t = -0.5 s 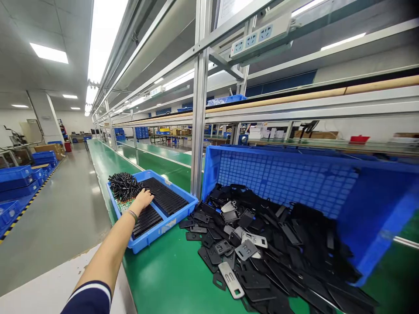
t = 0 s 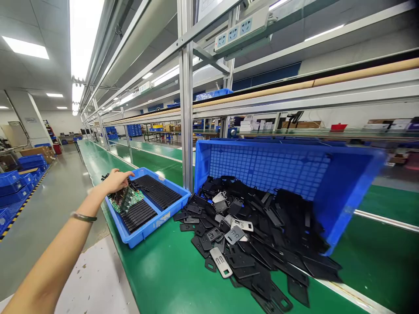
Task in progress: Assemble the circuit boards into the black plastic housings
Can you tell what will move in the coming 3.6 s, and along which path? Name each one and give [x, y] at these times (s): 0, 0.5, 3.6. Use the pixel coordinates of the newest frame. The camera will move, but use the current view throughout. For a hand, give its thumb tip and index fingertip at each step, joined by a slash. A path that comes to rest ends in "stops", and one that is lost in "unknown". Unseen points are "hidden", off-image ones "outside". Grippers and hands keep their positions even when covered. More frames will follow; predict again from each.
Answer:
batch of green circuit boards with cables: [122, 191] [238, 256] outside
left hand: [127, 184]/[135, 179] [204, 228]/[199, 208] unknown

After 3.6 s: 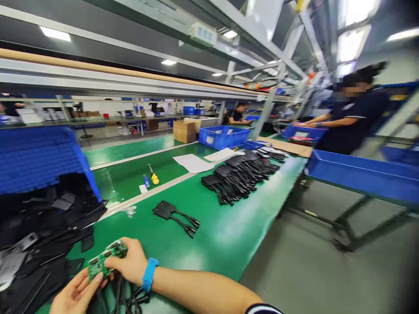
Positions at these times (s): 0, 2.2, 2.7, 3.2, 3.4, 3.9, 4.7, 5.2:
batch of green circuit boards with cables: [107, 259] hidden hidden outside stops
green circuit board with cables: hidden hidden hidden [92, 296] [86, 284] [78, 285] [80, 289] [84, 296]
black plastic housing: hidden hidden hidden hidden outside [77, 288] [78, 290] [82, 297]

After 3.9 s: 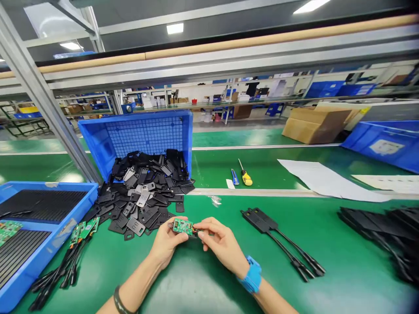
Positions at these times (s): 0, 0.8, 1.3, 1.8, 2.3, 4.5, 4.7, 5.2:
green circuit board with cables: [183, 227] [183, 230] [183, 236] [183, 236] [183, 236] [185, 230] stops
left hand: [189, 235]/[185, 219] [187, 233]/[183, 220] [183, 227]/[182, 226] [184, 230]/[183, 228] [184, 230]/[182, 228] [196, 244]/[188, 227] [195, 241]/[190, 228] [193, 240]/[191, 231]
right hand: [198, 232]/[192, 229] [197, 239]/[191, 234] [190, 245]/[195, 249] [192, 247]/[198, 255] [192, 242]/[200, 253] [206, 193]/[208, 188] [190, 195]/[192, 192] [186, 206]/[187, 200]

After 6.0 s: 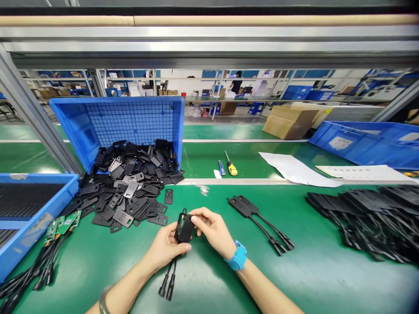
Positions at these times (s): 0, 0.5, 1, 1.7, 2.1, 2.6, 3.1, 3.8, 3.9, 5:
black plastic housing: [183, 228] [184, 229] [191, 214] [233, 210] stops
green circuit board with cables: hidden hidden hidden [48, 242] [164, 215] [193, 217] [186, 214] [181, 225] [180, 225] [173, 231]
black plastic housing: hidden hidden hidden hidden hidden hidden [145, 180] [179, 233] [179, 233] [172, 230]
left hand: [194, 248]/[191, 229] [194, 243]/[192, 231] [198, 250]/[185, 213] [53, 255]/[59, 245] [134, 238]/[137, 231] [134, 182]/[140, 172] [156, 180]/[149, 180] [179, 229]/[174, 213] [180, 230]/[175, 214] [175, 222]/[172, 218]
right hand: [191, 218]/[188, 217] [190, 216]/[187, 221] [190, 220]/[190, 200] [198, 227]/[194, 218] [182, 236]/[171, 228] [188, 225]/[184, 216] [195, 220]/[188, 212] [192, 230]/[187, 225] [192, 231]/[187, 226] [180, 243]/[189, 254]

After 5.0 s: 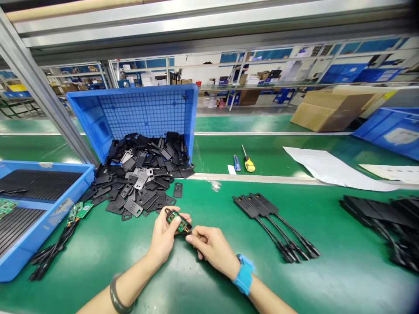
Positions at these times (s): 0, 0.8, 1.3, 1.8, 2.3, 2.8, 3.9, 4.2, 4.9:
green circuit board with cables: [179, 223] [180, 222] [186, 230] [186, 231] [186, 231] [185, 228] [180, 217] hidden hidden
black plastic housing: [178, 222] [178, 221] [185, 231] [184, 231] [184, 233] [183, 229] [178, 219] [183, 223] [189, 225]
black plastic cover: [178, 190] [178, 190] [178, 190] [178, 190] [178, 190] [178, 190] [192, 198] [186, 223] [189, 225]
left hand: [181, 216]/[179, 211] [183, 217]/[179, 210] [193, 235]/[196, 236] [191, 237]/[195, 238] [191, 237]/[195, 239] [191, 233]/[193, 233] [192, 227]/[188, 216] [198, 242]/[194, 219] [200, 237]/[198, 221]
right hand: [187, 236]/[195, 247] [186, 231]/[195, 243] [194, 229]/[188, 228] [193, 231]/[188, 231] [193, 231]/[188, 231] [193, 223]/[194, 229] [196, 196]/[193, 186] [190, 217]/[189, 208] [194, 212]/[193, 218]

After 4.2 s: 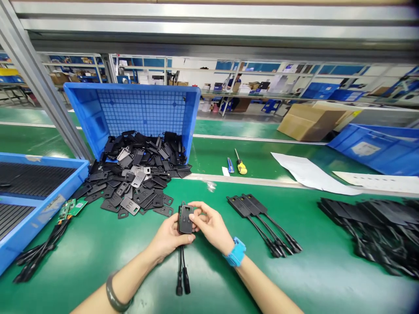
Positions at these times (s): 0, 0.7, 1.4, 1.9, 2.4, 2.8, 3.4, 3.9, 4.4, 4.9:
black plastic housing: [183, 221] [189, 222] [218, 206] [231, 208] stops
green circuit board with cables: hidden hidden hidden [72, 214] [143, 191] [194, 197] [194, 193] [180, 212] [181, 213] [177, 217]
black plastic housing: hidden hidden hidden hidden hidden [181, 172] [180, 182] [184, 211] [179, 211] [177, 216]
left hand: [198, 238]/[193, 217] [199, 234]/[196, 219] [197, 240]/[188, 205] [76, 222]/[76, 216] [134, 206]/[138, 204] [179, 174]/[179, 171] [176, 182]/[180, 179] [184, 218]/[183, 202] [180, 210]/[182, 199] [181, 209]/[177, 206]
right hand: [189, 214]/[188, 206] [194, 210]/[191, 216] [219, 210]/[217, 203] [204, 217]/[200, 209] [183, 232]/[173, 223] [199, 209]/[193, 206] [206, 207]/[200, 198] [199, 221]/[188, 215] [197, 223]/[186, 216] [188, 226]/[191, 231]

